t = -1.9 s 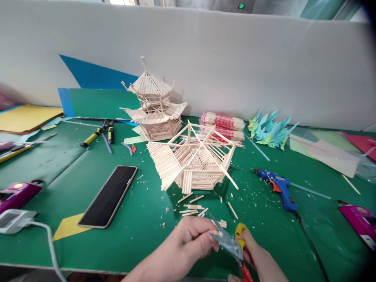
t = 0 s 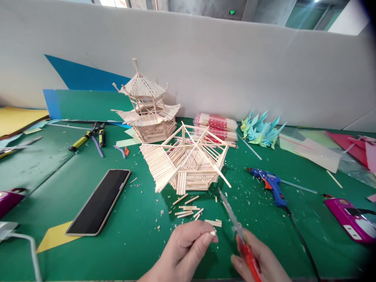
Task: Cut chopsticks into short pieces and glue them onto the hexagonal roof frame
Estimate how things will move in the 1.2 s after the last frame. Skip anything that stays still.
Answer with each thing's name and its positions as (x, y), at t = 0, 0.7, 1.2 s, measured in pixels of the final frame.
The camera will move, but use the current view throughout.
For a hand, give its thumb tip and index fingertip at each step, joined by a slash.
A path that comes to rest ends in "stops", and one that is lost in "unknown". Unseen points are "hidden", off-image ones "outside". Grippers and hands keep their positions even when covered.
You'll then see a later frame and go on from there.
red and yellow handled scissors: (240, 231) (237, 249) (236, 254)
right hand: (231, 255)/(230, 249) (240, 281)/(237, 235) (239, 281)/(231, 240)

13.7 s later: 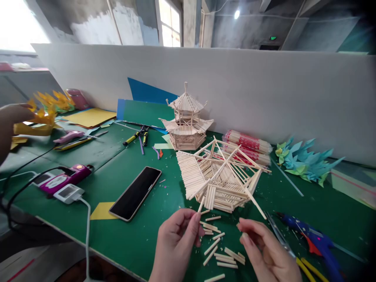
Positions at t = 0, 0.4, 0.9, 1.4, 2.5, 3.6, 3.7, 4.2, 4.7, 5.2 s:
short wooden chopstick piece: (201, 205) (203, 199) (204, 195) stops
left hand: (201, 213)/(202, 224) (204, 207)/(204, 221) (204, 201)/(203, 215) (205, 197)/(201, 214) (200, 198)/(201, 210) (204, 198)/(202, 205) (204, 198)/(202, 205) (203, 200)/(203, 207) (203, 200)/(203, 211) (204, 200)/(203, 212)
right hand: (241, 234)/(237, 224) (231, 219)/(226, 210) (227, 209)/(220, 203) (227, 205)/(218, 202) (221, 205)/(212, 200) (212, 199)/(204, 193) (212, 199)/(205, 193) (214, 198)/(206, 194) (212, 198)/(204, 194) (211, 197)/(203, 194)

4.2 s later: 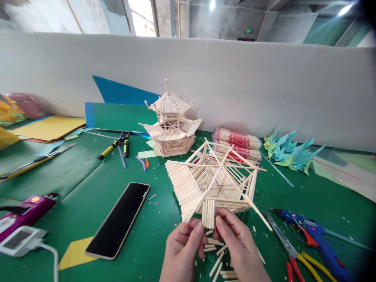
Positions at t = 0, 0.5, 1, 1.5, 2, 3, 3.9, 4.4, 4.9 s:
left hand: (204, 223)/(205, 230) (204, 223)/(205, 236) (204, 224)/(206, 237) (205, 224)/(206, 232) (202, 224)/(205, 239) (206, 224)/(206, 234) (200, 225)/(203, 245) (205, 225)/(205, 234) (205, 224)/(204, 234)
right hand: (215, 218)/(205, 213) (214, 219)/(203, 214) (213, 218)/(202, 216) (211, 219)/(201, 218) (212, 219)/(201, 220) (211, 220)/(201, 221) (212, 220)/(202, 214) (212, 219)/(209, 239) (212, 220)/(211, 240)

